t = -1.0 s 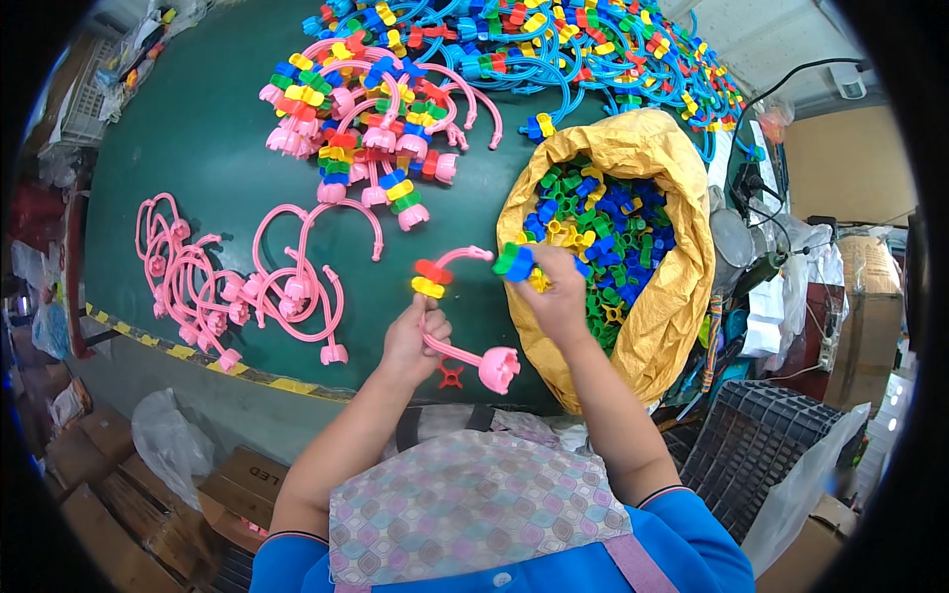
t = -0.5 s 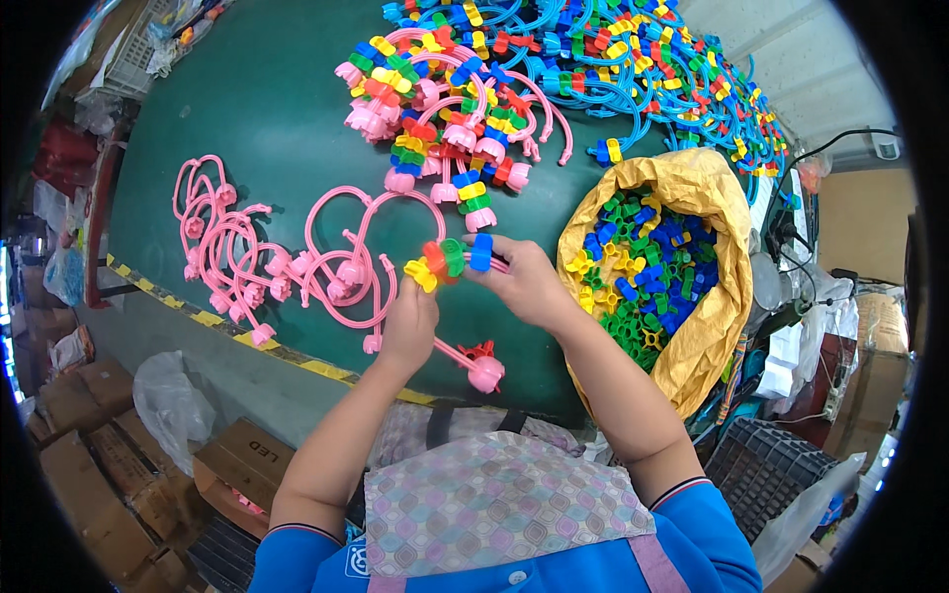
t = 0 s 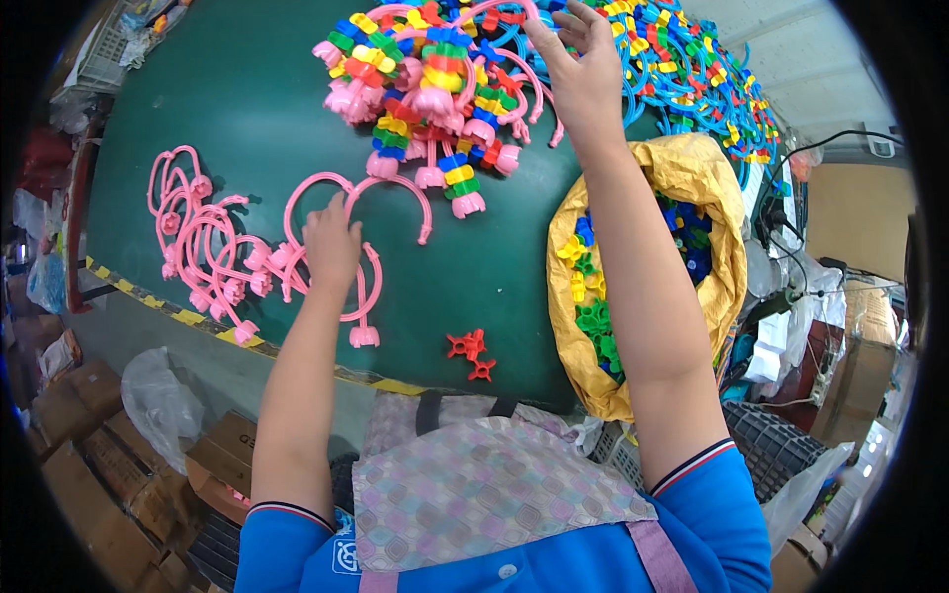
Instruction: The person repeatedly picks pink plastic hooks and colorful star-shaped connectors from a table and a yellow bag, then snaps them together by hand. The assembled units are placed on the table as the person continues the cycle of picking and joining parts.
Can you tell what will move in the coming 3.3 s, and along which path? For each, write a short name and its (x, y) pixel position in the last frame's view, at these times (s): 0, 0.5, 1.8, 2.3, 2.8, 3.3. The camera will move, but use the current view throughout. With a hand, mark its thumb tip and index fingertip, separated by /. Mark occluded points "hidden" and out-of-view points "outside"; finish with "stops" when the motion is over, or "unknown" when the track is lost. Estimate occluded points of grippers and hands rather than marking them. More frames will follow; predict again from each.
pink plastic hook: (350, 202) (359, 253) (442, 275) (499, 290) (457, 297) (470, 283)
red star connector: (474, 344) (478, 348) (599, 257) (591, 290) (483, 262) (513, 253)
blue and yellow connector pair: hidden hidden hidden (565, 268) (464, 277) (478, 265)
left hand: (358, 221)/(340, 193) (366, 282)/(370, 269) (428, 277)/(450, 281) (489, 287)/(506, 297) (446, 287)/(461, 301) (465, 279)/(476, 291)
right hand: (526, 35)/(561, 18) (480, 354)/(479, 329) (604, 250)/(600, 232) (554, 283)/(565, 263) (575, 271)/(585, 250) (528, 267)/(532, 242)

